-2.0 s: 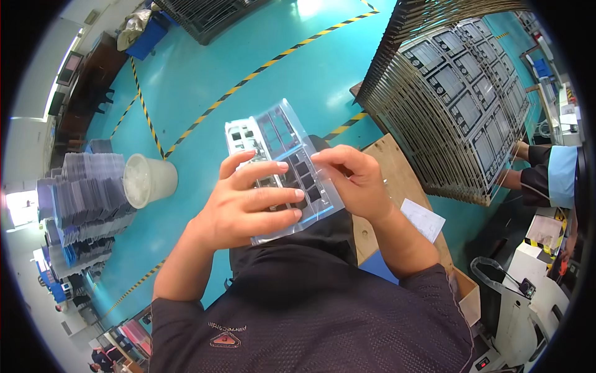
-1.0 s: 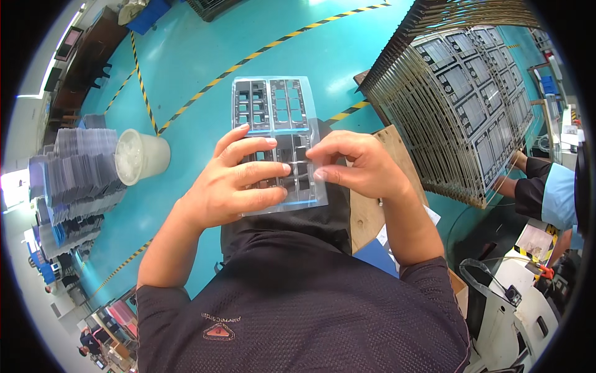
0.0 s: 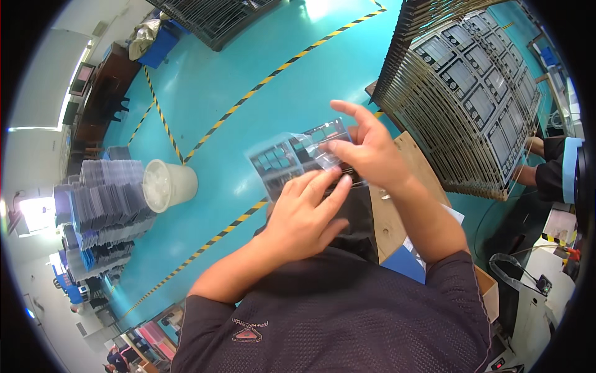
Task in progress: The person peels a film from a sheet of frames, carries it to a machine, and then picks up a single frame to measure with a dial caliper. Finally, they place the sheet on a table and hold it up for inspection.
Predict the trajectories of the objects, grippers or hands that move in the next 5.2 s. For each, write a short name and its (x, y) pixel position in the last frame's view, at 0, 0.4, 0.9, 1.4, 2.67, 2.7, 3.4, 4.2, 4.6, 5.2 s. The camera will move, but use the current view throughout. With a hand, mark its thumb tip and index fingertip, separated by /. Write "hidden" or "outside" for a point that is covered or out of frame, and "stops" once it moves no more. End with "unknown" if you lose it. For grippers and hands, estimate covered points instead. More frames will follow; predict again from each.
clear plastic sheet printed with black frames: (305, 160) (327, 201) (333, 213) (336, 215) (321, 211) (319, 210) (311, 195) (299, 181) stops
left hand: (336, 217)/(348, 185) (308, 166)/(314, 158) (312, 177)/(321, 160) (315, 182)/(320, 168) (281, 171)/(284, 164) (278, 170)/(281, 164) (261, 166)/(264, 162) (222, 166)/(223, 161) stops
right hand: (335, 142)/(332, 107) (345, 158)/(311, 116) (342, 167)/(310, 142) (342, 173)/(310, 155) (363, 162)/(332, 142) (362, 158)/(335, 140) (372, 156)/(353, 151) (373, 136)/(380, 136) (375, 139)/(380, 137) (370, 135)/(371, 137)

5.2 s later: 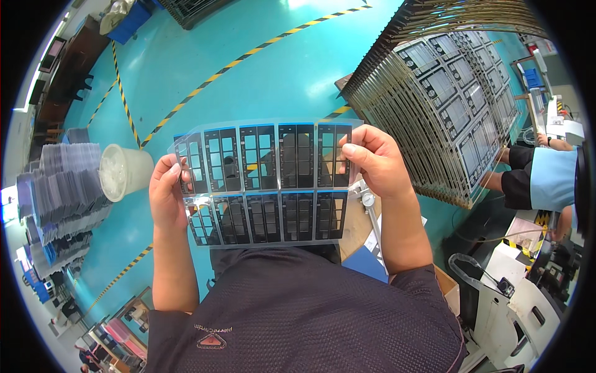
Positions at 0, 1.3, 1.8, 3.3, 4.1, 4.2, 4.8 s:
clear plastic sheet printed with black frames: (263, 190) (213, 141) (200, 132) (210, 132) stops
left hand: (175, 166)/(179, 159) (132, 133)/(135, 122) (102, 134)/(108, 121) (118, 130)/(124, 118) (121, 129)/(127, 118) stops
right hand: (348, 144)/(348, 145) (303, 123)/(297, 114) (318, 94)/(310, 84) (321, 98)/(313, 89) stops

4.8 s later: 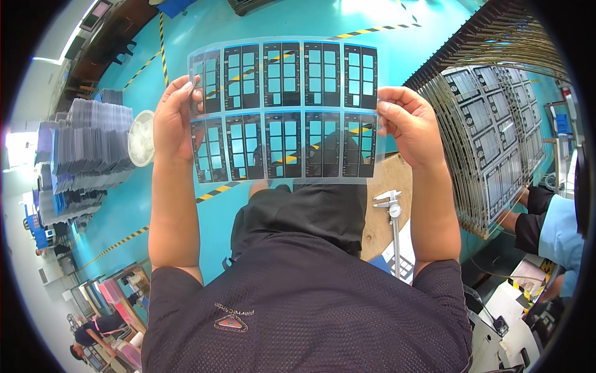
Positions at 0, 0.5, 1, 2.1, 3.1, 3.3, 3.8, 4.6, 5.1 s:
clear plastic sheet printed with black frames: (283, 110) (288, 111) (294, 114) (286, 115) (287, 121) (288, 118) (286, 125) stops
left hand: (187, 86)/(195, 78) (192, 86)/(199, 79) (194, 88)/(201, 80) (193, 91)/(203, 84) (186, 92)/(198, 83) (191, 93)/(202, 85) (191, 97)/(201, 89) (198, 97)/(208, 92) (197, 99)/(206, 93)
right hand: (384, 103)/(378, 93) (386, 105)/(380, 96) (388, 106)/(382, 98) (390, 109)/(383, 99) (395, 114)/(388, 105) (391, 110)/(384, 106) (385, 115)/(378, 114) stops

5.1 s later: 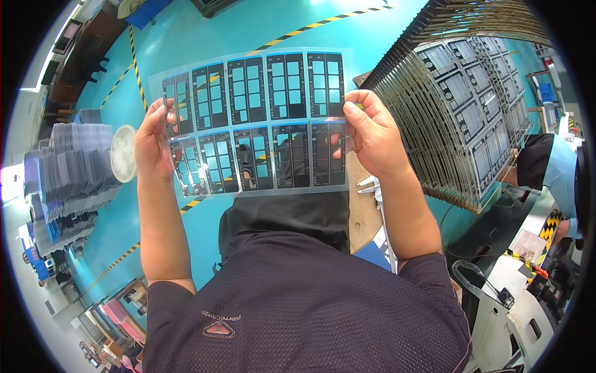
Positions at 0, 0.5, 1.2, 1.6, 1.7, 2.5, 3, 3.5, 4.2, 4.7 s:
clear plastic sheet printed with black frames: (250, 125) (250, 130) (254, 141) (252, 142) (253, 143) (255, 141) (254, 142) (257, 141) (259, 140) (263, 140)
left hand: (161, 109)/(169, 102) (159, 114)/(167, 104) (163, 121)/(170, 114) (161, 121)/(169, 114) (160, 120)/(170, 114) (143, 121)/(171, 115) (146, 119)/(170, 115) (143, 120)/(170, 114) (145, 121)/(172, 115) (145, 125)/(174, 118)
right hand: (351, 103)/(343, 102) (351, 109)/(345, 107) (352, 122)/(348, 122) (350, 123)/(347, 123) (351, 123)/(347, 123) (351, 122)/(348, 122) (351, 122)/(348, 122) (353, 121)/(348, 120) (355, 120)/(350, 119) (358, 118)/(352, 118)

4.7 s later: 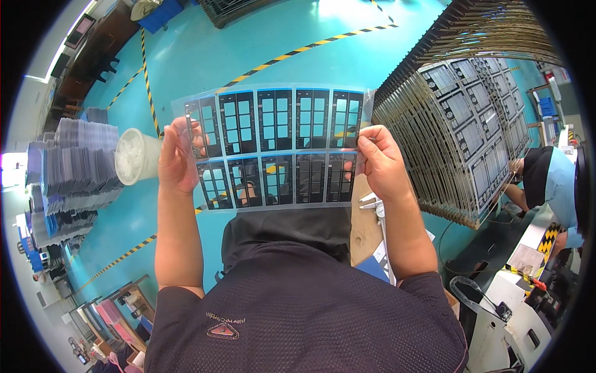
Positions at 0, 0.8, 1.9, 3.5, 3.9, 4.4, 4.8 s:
left hand: (164, 129)/(192, 125) (176, 123)/(196, 120) (185, 120)/(198, 115) (185, 120)/(199, 112) (189, 121)/(200, 113) stops

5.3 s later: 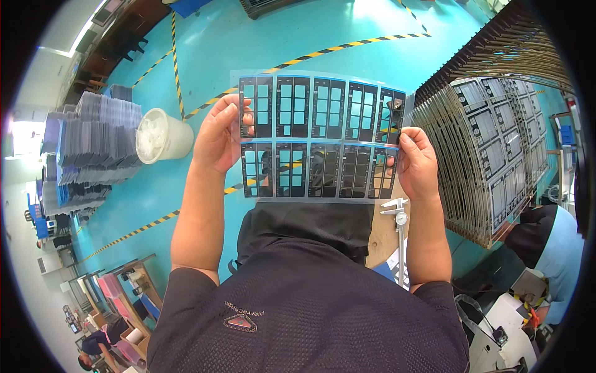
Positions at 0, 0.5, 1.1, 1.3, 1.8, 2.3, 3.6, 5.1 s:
clear plastic sheet printed with black frames: (327, 141) (328, 141) (327, 141) (328, 141) (333, 143) (338, 144) (321, 137) (321, 137)
left hand: (231, 107)/(242, 100) (233, 107)/(245, 100) (235, 106)/(245, 99) (236, 106)/(247, 100) (243, 112)/(250, 105) (244, 117)/(253, 106) (232, 107)/(241, 100) (235, 109)/(243, 101)

